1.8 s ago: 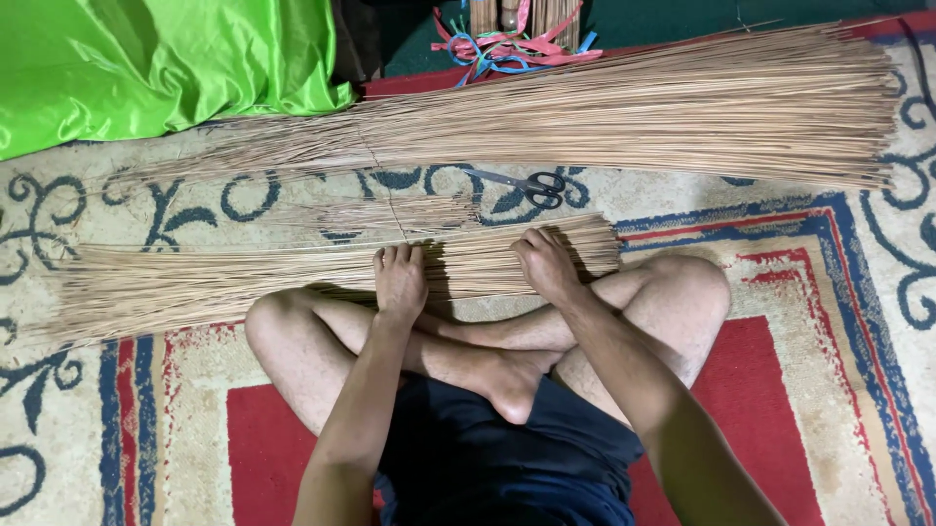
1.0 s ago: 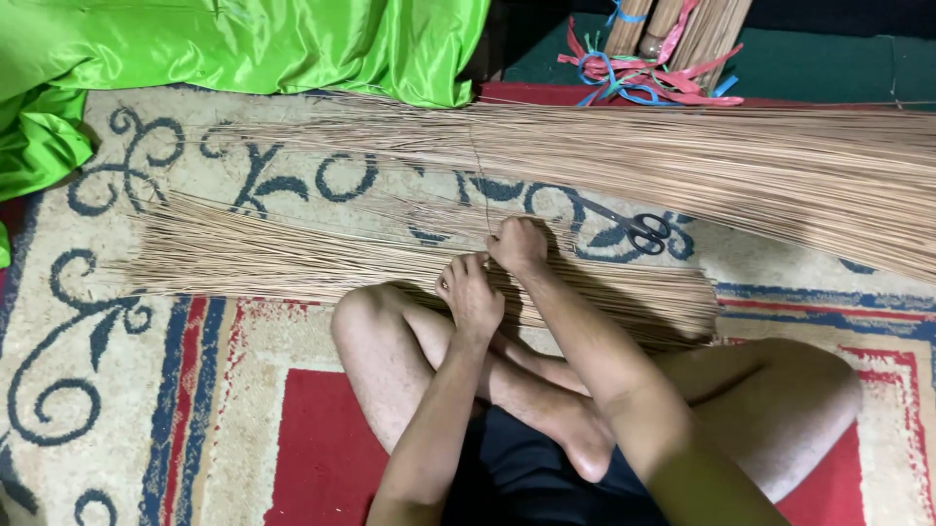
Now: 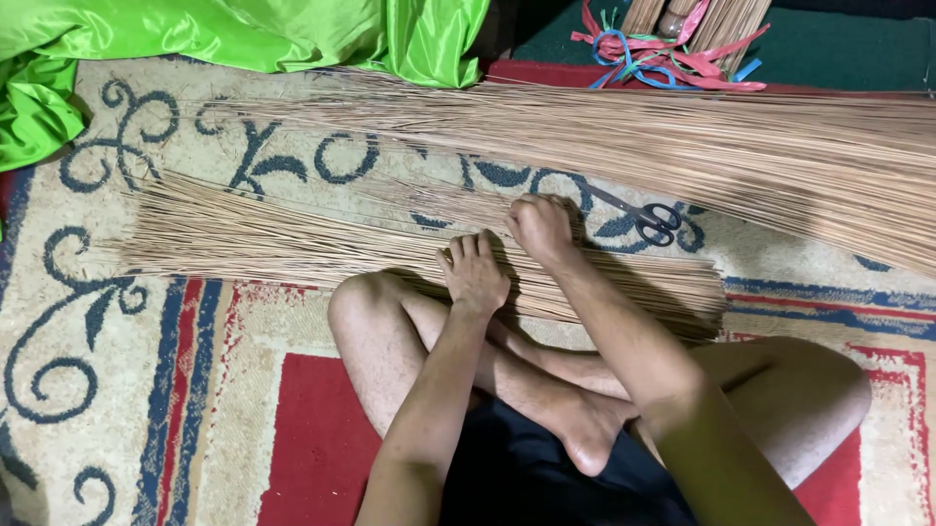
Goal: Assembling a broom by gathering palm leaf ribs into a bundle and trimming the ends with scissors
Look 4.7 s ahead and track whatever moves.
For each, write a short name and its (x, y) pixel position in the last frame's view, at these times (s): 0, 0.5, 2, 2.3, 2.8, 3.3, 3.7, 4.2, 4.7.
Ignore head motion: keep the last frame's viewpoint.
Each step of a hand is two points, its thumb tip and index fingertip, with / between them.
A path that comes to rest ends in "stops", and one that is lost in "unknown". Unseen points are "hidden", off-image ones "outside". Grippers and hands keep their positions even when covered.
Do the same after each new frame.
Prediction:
long palm leaf rib: hidden hidden hidden hidden (578, 173) (580, 223) (575, 233) (573, 239) (537, 247)
left hand: (493, 276)/(483, 235) (495, 262)/(487, 244) (511, 224)/(498, 220) (514, 222)/(505, 219) (521, 220)/(516, 215) (556, 235)/(561, 228) (515, 247)/(508, 241) (537, 250)/(539, 245) (581, 276)/(580, 273)
right hand: (507, 220)/(509, 219) (537, 226)/(541, 221) (579, 186)/(586, 176) (581, 180)/(583, 176) (588, 179)/(594, 176) (594, 234)/(593, 229) (665, 251)/(665, 252) (633, 264)/(632, 259) (608, 272)/(606, 269)

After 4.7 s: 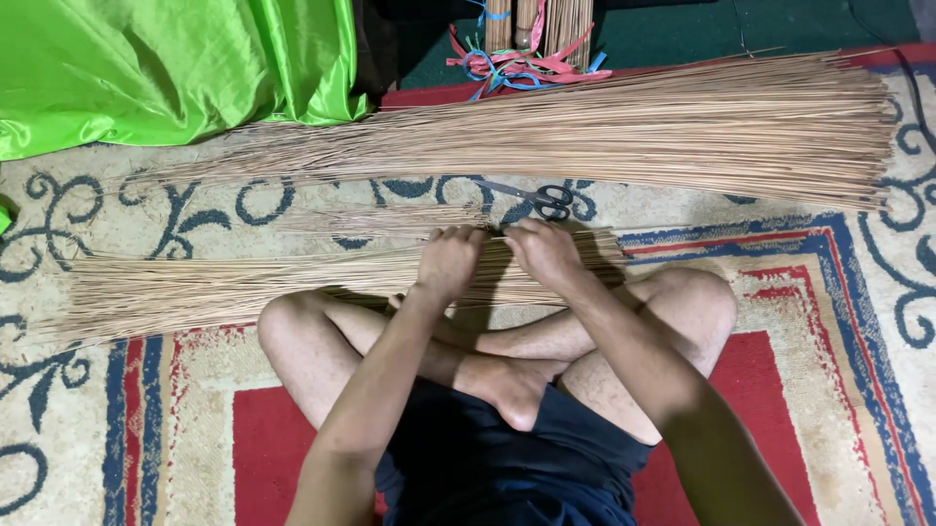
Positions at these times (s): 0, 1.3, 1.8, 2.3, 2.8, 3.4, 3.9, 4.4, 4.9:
long palm leaf rib: (439, 234) (386, 241) (380, 236) (362, 228) (378, 238) (395, 239) (409, 236) (412, 234) (412, 244)
left hand: (481, 250)/(480, 248) (435, 242)/(432, 241) (429, 242)/(439, 236) (411, 232)/(421, 230) (407, 238)/(421, 234) (420, 239)/(432, 236) (434, 235)/(441, 233) (443, 232)/(445, 236) (454, 241)/(452, 247)
right hand: (506, 243)/(507, 242) (566, 229)/(565, 230) (570, 229)/(566, 228) (607, 218)/(601, 207) (607, 199)/(628, 180) (614, 201)/(642, 185) (629, 200)/(653, 188) (630, 201)/(646, 193) (638, 204)/(657, 196)

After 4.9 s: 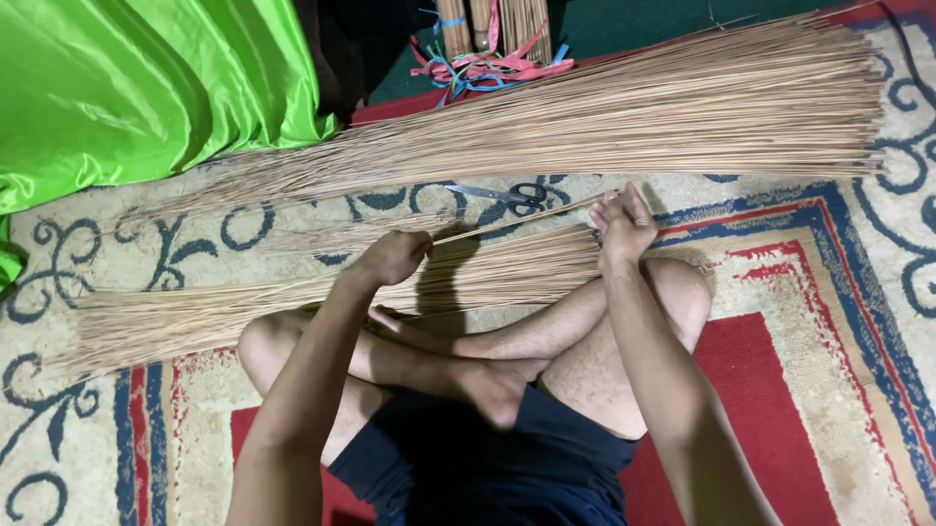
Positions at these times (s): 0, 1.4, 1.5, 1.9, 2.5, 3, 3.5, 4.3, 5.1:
long palm leaf rib: (388, 256) (483, 243) (489, 244) (506, 244) (567, 242) (576, 244) (577, 253) (574, 255) (581, 265)
left hand: (428, 249)/(428, 255) (449, 259)/(460, 255) (444, 264)/(454, 257) (420, 273)/(427, 270) (431, 276)/(438, 263) (421, 272)/(432, 266) (412, 281)/(420, 273) (391, 247)/(382, 230) (407, 255)/(406, 239)
right hand: (612, 194)/(632, 184) (488, 254)/(482, 250) (496, 254)/(490, 252) (536, 253)/(536, 248) (515, 253)/(510, 249) (554, 255)/(552, 250) (481, 264)/(475, 262) (460, 252)/(458, 255) (533, 206)/(534, 199)

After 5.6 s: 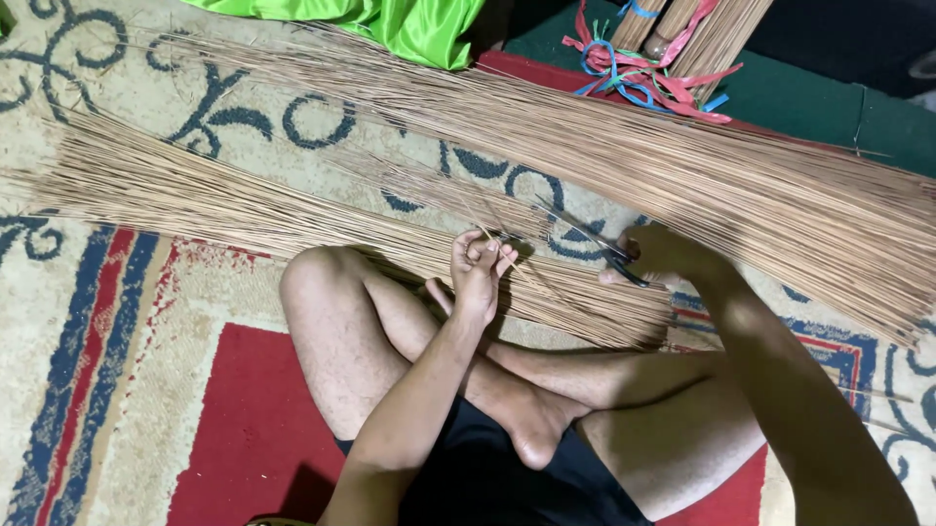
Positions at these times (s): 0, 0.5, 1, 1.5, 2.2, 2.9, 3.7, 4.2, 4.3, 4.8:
black-handled scissors: (597, 241) (547, 221) (540, 219) (537, 218) (521, 211) (590, 221) stops
long palm leaf rib: (629, 333) (590, 327) (589, 330) (589, 331) (616, 331) (692, 338) (713, 322) (677, 305) (641, 292) (573, 278)
left hand: (492, 243)/(479, 232) (498, 243)/(490, 230) (503, 244)/(497, 229) (504, 243)/(498, 228) (493, 250)/(485, 236) (485, 246)/(486, 236) (427, 197)/(375, 209) (519, 273)/(533, 262) (492, 267)/(503, 258) (507, 275)/(512, 266)
right hand: (601, 280)/(623, 259) (571, 246)/(586, 236) (572, 227)/(582, 225) (556, 234)/(574, 229) (546, 221)/(566, 224) (613, 243)/(612, 233) (600, 274)/(598, 277) (584, 286)/(580, 281) (598, 290)/(598, 285) (589, 296)/(588, 290)

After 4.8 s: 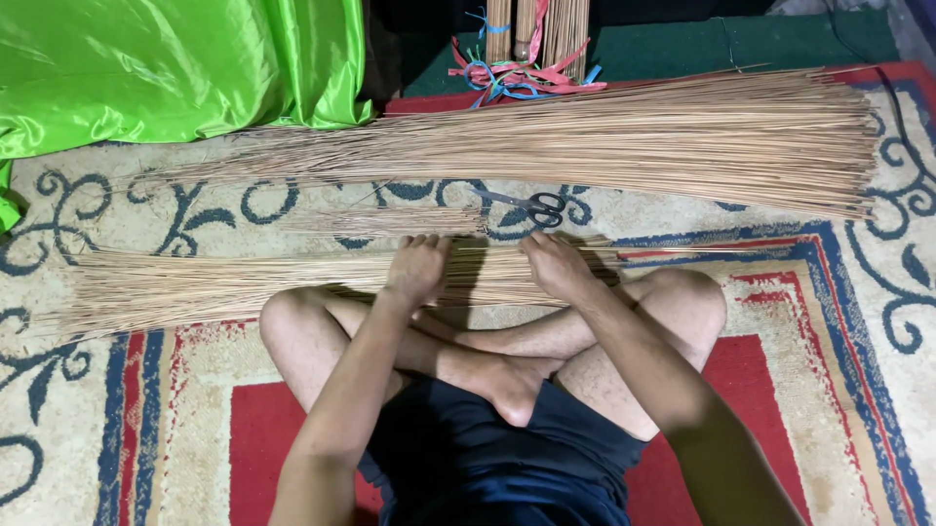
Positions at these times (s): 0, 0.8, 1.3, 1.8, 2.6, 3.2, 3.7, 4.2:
long palm leaf rib: (505, 248) (398, 246) (377, 247) (368, 254) (359, 256) hidden hidden hidden
left hand: (441, 261)/(446, 254) (393, 251)/(393, 247) (453, 256)/(443, 254) (513, 259)/(518, 250) (476, 266)/(487, 262) (451, 266)/(439, 244) (446, 255)/(436, 242) (388, 202)/(371, 185)
right hand: (529, 261)/(527, 257) (581, 251)/(576, 241) (591, 251)/(587, 247) (612, 246)/(604, 252) (609, 254)/(600, 249) (623, 220)/(626, 223) (618, 230)/(628, 222) (519, 227)/(513, 212)

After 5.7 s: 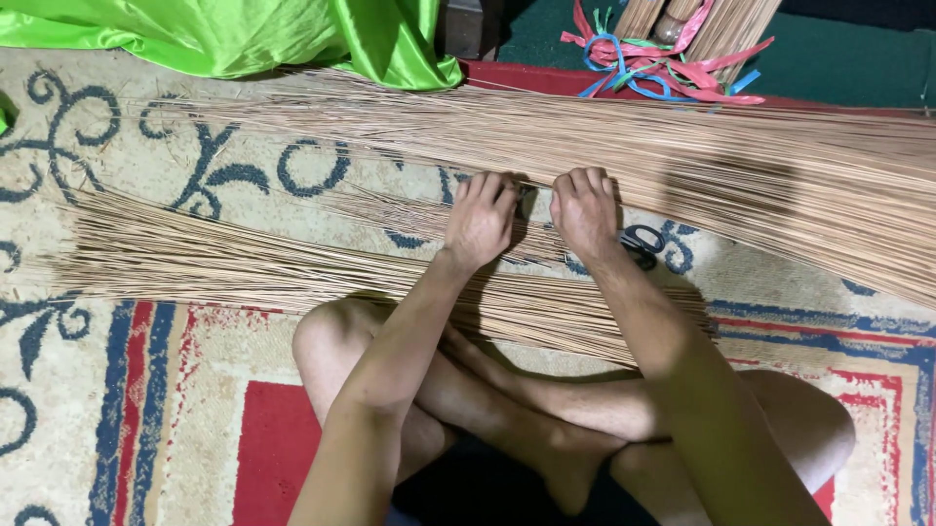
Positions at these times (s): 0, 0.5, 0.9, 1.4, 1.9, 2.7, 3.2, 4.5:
long palm leaf rib: (535, 186) (559, 243) (553, 266) (536, 275) (517, 278) (459, 268) (398, 249) (439, 266)
left hand: (514, 209)/(509, 202) (535, 244)/(535, 237) (506, 269)/(502, 263) (495, 274)/(493, 269) (565, 312)/(571, 305) (544, 292)/(551, 285) (531, 273)/(535, 272) (548, 278)/(546, 277)
right hand: (556, 195)/(561, 190) (576, 253)/(573, 243) (634, 283)/(629, 275) (645, 297)/(640, 291) (585, 303)/(582, 298) (643, 310)/(634, 299) (686, 305)/(677, 293) (727, 323)/(713, 309)

